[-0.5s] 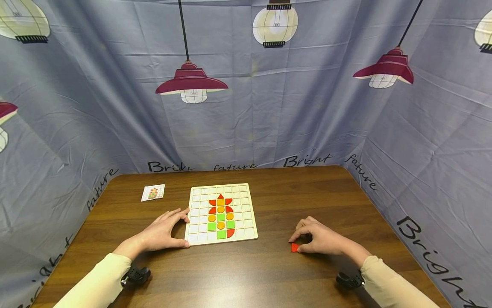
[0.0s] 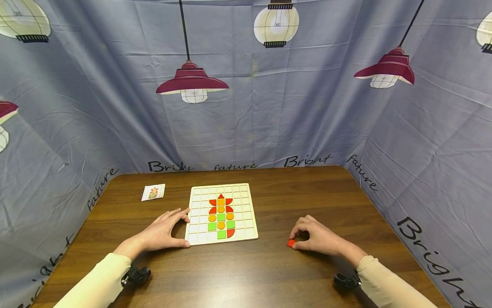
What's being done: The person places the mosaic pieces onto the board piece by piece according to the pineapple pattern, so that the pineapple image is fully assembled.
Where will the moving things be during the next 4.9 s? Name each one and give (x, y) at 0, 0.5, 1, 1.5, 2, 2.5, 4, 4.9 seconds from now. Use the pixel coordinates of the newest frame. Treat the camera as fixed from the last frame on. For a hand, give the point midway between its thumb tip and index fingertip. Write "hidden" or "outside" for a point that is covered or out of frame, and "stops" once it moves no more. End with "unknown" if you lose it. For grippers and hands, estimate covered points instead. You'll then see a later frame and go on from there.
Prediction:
red quarter-circle mosaic piece: (291, 243) (288, 226) (288, 227) (288, 227) (288, 227) (286, 225) (212, 235) hidden
right hand: (297, 244) (294, 230) (295, 230) (295, 229) (295, 230) (294, 228) (219, 237) unknown

